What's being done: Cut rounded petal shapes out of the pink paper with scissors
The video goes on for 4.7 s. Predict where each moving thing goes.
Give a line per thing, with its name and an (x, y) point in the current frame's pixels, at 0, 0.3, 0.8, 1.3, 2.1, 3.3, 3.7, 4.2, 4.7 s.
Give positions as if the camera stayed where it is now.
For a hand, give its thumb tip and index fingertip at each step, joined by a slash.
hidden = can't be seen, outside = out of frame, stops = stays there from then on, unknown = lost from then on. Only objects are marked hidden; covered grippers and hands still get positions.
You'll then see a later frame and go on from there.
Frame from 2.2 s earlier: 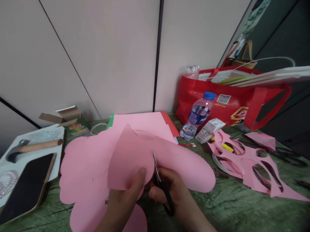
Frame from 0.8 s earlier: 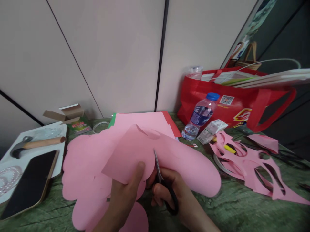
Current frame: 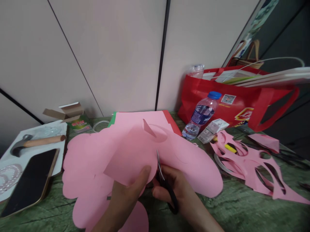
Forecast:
rounded pink paper piece: (135, 157) (134, 157) (135, 157) (135, 158) (135, 158) (132, 156) (131, 152) (127, 152) (135, 155)
large pink paper sheet: (189, 164) (188, 165) (189, 164) (189, 163) (189, 163) (188, 160) (187, 159) (177, 161) (185, 158)
left hand: (147, 164)/(140, 172) (148, 165)/(143, 173) (148, 164)/(149, 174) (148, 166)/(144, 173) (147, 166)/(142, 164) (144, 165)/(142, 166) (142, 159)/(139, 168) (142, 158)/(139, 184) (147, 168)/(136, 195)

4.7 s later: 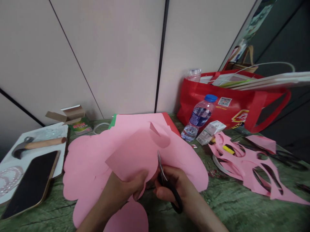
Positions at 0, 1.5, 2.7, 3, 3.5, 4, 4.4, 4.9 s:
black-handled scissors: (165, 182) (150, 179) (155, 181) stops
rounded pink paper piece: (136, 156) (121, 156) (127, 161) (127, 162) (127, 162) (126, 162) (125, 161) (124, 159)
large pink paper sheet: (183, 159) (164, 155) (171, 158) stops
left hand: (147, 169)/(136, 195) (132, 167)/(122, 197) (137, 172)/(127, 200) (137, 175)/(127, 203) (138, 176)/(128, 207) (136, 175)/(121, 203) (135, 174)/(120, 203) (133, 172)/(121, 200)
right hand: (157, 194)/(155, 188) (140, 191)/(141, 185) (147, 198)/(148, 189) (143, 201)/(149, 190) (144, 201)/(149, 193) (141, 200)/(148, 192) (141, 199)/(147, 192) (141, 197)/(149, 194)

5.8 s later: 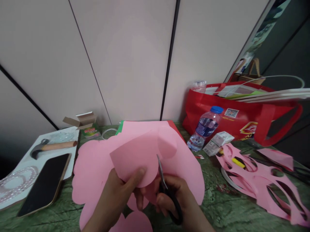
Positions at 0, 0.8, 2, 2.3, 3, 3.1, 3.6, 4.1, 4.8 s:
black-handled scissors: (165, 188) (172, 193) (166, 200) (166, 200) (165, 199) (165, 198) (166, 197) stops
rounded pink paper piece: (137, 159) (140, 163) (137, 168) (137, 168) (136, 168) (136, 167) (135, 167) (136, 165) (136, 162)
large pink paper sheet: (183, 165) (187, 161) (192, 171) stops
left hand: (146, 167)/(147, 191) (150, 176)/(145, 196) (145, 181)/(136, 206) (145, 182)/(136, 208) (146, 182)/(138, 211) (146, 182)/(137, 211) (144, 178)/(134, 208) (143, 176)/(132, 206) (140, 172)/(135, 202)
right hand: (153, 197)/(155, 199) (153, 198)/(159, 176) (151, 221)/(155, 202) (152, 218)/(154, 202) (152, 216)/(152, 205) (152, 215)/(151, 204) (149, 210)/(152, 204) (151, 209)/(153, 199) (150, 208)/(155, 203)

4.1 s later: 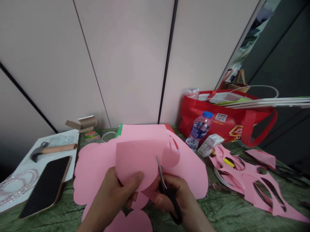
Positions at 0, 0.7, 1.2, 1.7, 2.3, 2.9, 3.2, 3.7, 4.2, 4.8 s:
large pink paper sheet: (187, 167) (187, 167) (188, 169) (198, 176) (189, 176) (180, 175) (179, 175) stops
left hand: (144, 173)/(136, 198) (142, 169)/(138, 195) (148, 171)/(143, 208) (152, 177)/(142, 210) (150, 176)/(141, 208) (148, 175)/(139, 208) (147, 175)/(138, 209) (147, 172)/(138, 209) (150, 176)/(138, 213) (148, 175)/(137, 212)
right hand: (153, 199)/(154, 194) (152, 198)/(155, 197) (154, 202)/(155, 196) (157, 203)/(155, 193) (158, 205)/(157, 195) (154, 204)/(158, 196) (153, 201)/(156, 196) (154, 203)/(155, 194) (158, 205)/(158, 193) (157, 203)/(160, 194)

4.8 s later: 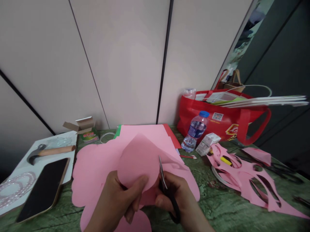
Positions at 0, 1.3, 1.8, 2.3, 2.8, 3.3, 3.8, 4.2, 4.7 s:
left hand: (146, 175)/(135, 211) (148, 176)/(138, 215) (148, 176)/(137, 214) (147, 175)/(137, 213) (145, 173)/(135, 210) (145, 168)/(140, 207) (152, 176)/(145, 217) (150, 176)/(143, 215) (149, 176)/(141, 214)

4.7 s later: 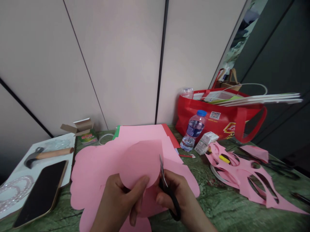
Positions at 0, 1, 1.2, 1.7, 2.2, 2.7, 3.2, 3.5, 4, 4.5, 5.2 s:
left hand: (147, 176)/(139, 215) (143, 169)/(138, 199) (143, 167)/(140, 196) (151, 174)/(144, 206) (149, 174)/(142, 204) (147, 172)/(139, 202) (145, 171)/(137, 198) (145, 171)/(137, 197) (144, 166)/(138, 192) (148, 173)/(140, 203) (148, 173)/(140, 203)
right hand: (156, 201)/(157, 191) (154, 196)/(157, 192) (148, 197)/(153, 194) (153, 196)/(155, 186) (153, 194)/(155, 186) (153, 193)/(156, 188) (152, 192)/(156, 188) (151, 191)/(155, 189) (148, 194)/(153, 194) (152, 194)/(156, 189) (152, 194)/(154, 189)

